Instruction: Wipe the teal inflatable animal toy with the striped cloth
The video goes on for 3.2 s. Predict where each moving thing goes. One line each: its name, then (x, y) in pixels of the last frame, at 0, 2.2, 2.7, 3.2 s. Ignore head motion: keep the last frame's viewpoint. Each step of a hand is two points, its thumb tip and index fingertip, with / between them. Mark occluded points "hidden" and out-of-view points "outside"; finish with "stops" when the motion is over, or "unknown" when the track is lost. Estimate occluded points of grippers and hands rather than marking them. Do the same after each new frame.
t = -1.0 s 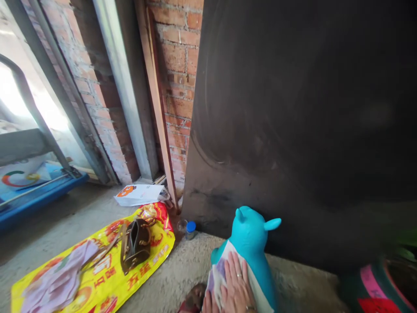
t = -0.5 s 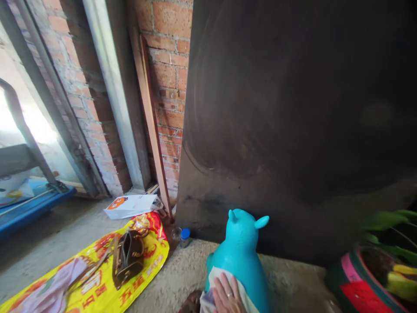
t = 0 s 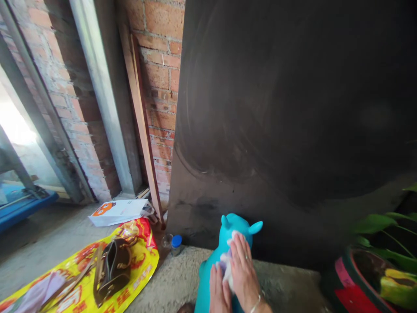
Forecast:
white and purple striped cloth: (229, 265) hidden outside outside

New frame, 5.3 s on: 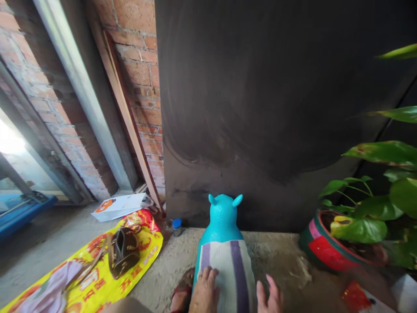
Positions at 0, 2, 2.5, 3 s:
white and purple striped cloth: (225, 274) hidden (228, 267) (225, 264)
right hand: (258, 274)/(261, 266) (249, 212)/(251, 210) unknown

